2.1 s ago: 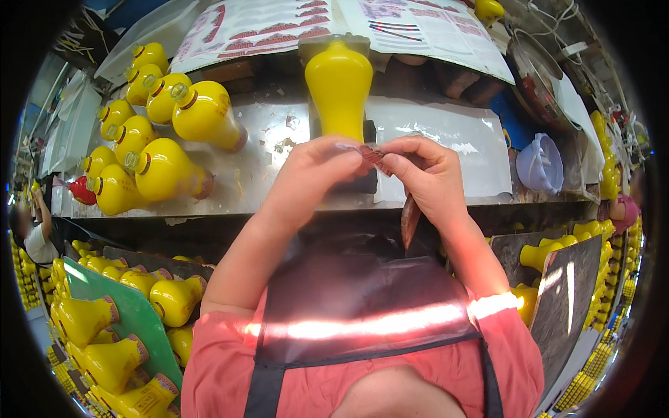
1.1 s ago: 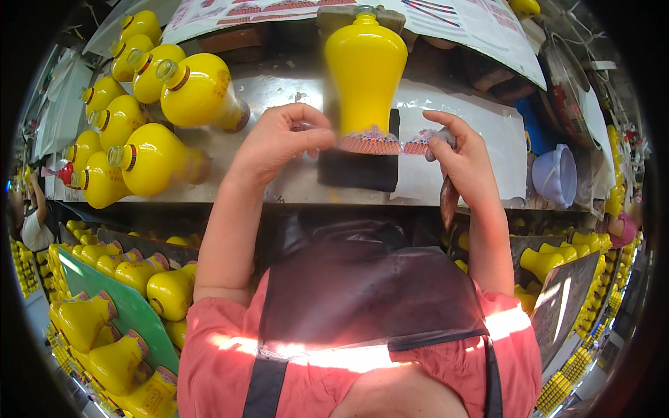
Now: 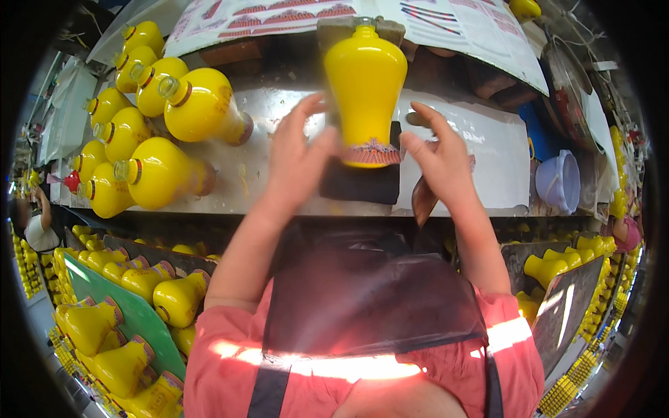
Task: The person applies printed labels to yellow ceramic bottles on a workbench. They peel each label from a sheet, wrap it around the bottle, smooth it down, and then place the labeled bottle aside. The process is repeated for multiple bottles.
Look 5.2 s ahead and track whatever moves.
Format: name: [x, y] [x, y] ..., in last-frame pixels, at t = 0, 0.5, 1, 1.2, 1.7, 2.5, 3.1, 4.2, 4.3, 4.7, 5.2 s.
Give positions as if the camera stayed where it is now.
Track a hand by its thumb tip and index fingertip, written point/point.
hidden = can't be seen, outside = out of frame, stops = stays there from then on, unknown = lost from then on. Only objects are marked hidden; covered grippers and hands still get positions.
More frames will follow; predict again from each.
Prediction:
flat brown scraper: [422, 201] [402, 201] [403, 201] [413, 199] [400, 207] [403, 207] [434, 141] [392, 140] [408, 137] [391, 231] [384, 238]
small gray wiping cloth: [418, 120] [403, 124] [402, 123] [404, 125] [401, 127] [401, 128] [430, 117] [434, 126] [455, 116] [422, 154] [388, 192]
left hand: [328, 133]/[315, 99] [354, 147]/[329, 100] [357, 149]/[331, 103] [354, 147]/[330, 103] [357, 143]/[334, 102] [360, 146]/[336, 101] [366, 156]/[339, 104] [340, 143]/[336, 99] [335, 143]/[335, 103] [311, 137]/[318, 107] [354, 185]/[345, 143]
right hand: [406, 139]/[416, 109] [375, 141]/[402, 98] [374, 141]/[403, 96] [392, 131]/[399, 95] [376, 145]/[396, 102] [378, 146]/[399, 102] [448, 101]/[430, 103] [404, 146]/[403, 125] [415, 134]/[418, 118] [396, 190]/[397, 142] [385, 197]/[399, 144]

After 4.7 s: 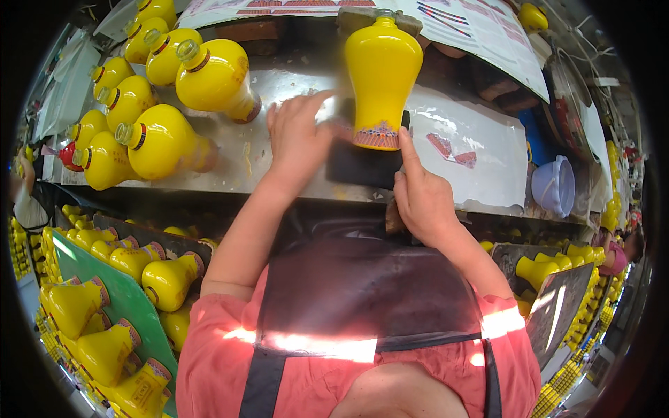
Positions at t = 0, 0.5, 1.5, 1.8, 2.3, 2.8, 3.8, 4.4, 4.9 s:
red patterned label strip: [376, 137] [379, 136] [375, 138] [366, 139] [381, 134] [379, 134] [380, 123] [377, 132] [378, 132]
flat brown scraper: [394, 217] [386, 225] [382, 125] [367, 128] [423, 147] [402, 212] [390, 182] [409, 188] [394, 186]
small gray wiping cloth: [430, 143] [392, 179] [396, 125] [397, 103] [389, 148] [382, 182] hidden [414, 133] hidden
left hand: [320, 120]/[329, 91] [360, 170]/[356, 126] [362, 172]/[350, 124] [363, 172]/[348, 120] [369, 178]/[353, 125] [367, 177]/[352, 124] [371, 158]/[365, 115] [364, 143]/[354, 85] [355, 141]/[355, 101]
right hand: [401, 178]/[405, 130] [389, 185]/[406, 134] [396, 125]/[396, 102] [382, 127]/[378, 107] [431, 124]/[421, 114] [391, 171]/[398, 134] [373, 134]/[417, 78] [380, 148]/[412, 87] [375, 144]/[409, 83]

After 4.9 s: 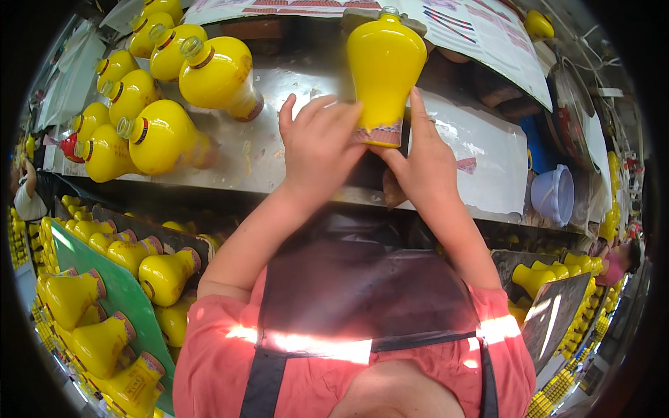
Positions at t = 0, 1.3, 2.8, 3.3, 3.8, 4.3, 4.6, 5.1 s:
red patterned label strip: [379, 135] [369, 139] [375, 138] [378, 137] [374, 136] [365, 137] [370, 138] [374, 136]
flat brown scraper: [393, 189] [408, 188] [409, 185] [421, 178] [411, 192] [408, 193] [410, 199] [419, 194]
small gray wiping cloth: hidden [413, 135] [413, 135] [411, 137] [420, 142] [415, 145] [415, 149] [410, 161]
left hand: [356, 143]/[357, 103] [349, 127]/[342, 129] [371, 172]/[359, 123] [370, 168]/[344, 113] [380, 140]/[366, 84] [374, 145]/[365, 88] [374, 145]/[354, 86] [369, 134]/[352, 87]
right hand: [376, 147]/[412, 87] [386, 140]/[408, 109] [390, 139]/[407, 109] [411, 125]/[418, 105] [391, 139]/[416, 107] [391, 144]/[411, 113] [395, 145]/[399, 128] [410, 138]/[402, 140]

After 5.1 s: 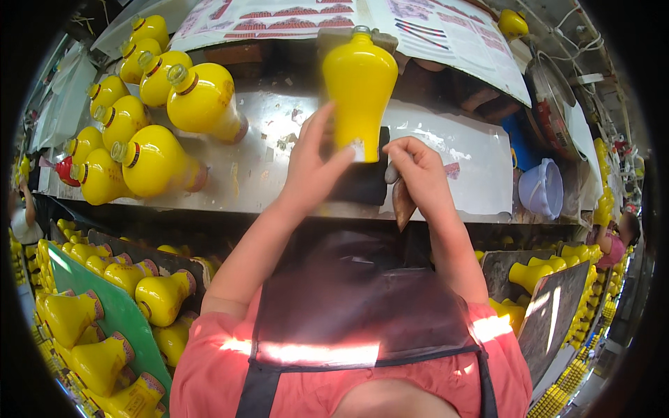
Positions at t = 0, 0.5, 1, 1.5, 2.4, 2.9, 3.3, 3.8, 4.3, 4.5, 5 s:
red patterned label strip: [354, 150] [354, 151] [355, 153] [371, 153] [358, 153] [355, 152] [357, 154] stops
flat brown scraper: [403, 204] [400, 206] [394, 207] [388, 209] [390, 201] [393, 209] [392, 200] [388, 199] [393, 198] [390, 201] [397, 196]
left hand: [349, 149]/[331, 105] [342, 144]/[331, 102] [340, 150]/[333, 104] [355, 151]/[335, 105] [361, 165]/[347, 107] [352, 163]/[335, 105] [343, 147]/[329, 101] stops
right hand: [390, 150]/[383, 153] [384, 147]/[376, 131] [356, 171]/[371, 127] [379, 160]/[383, 163] [374, 150]/[373, 130] [377, 156]/[375, 127] [371, 147]/[373, 121] [367, 144]/[372, 122] [375, 143]/[371, 126] [370, 145]/[369, 121] [378, 143]/[373, 123]

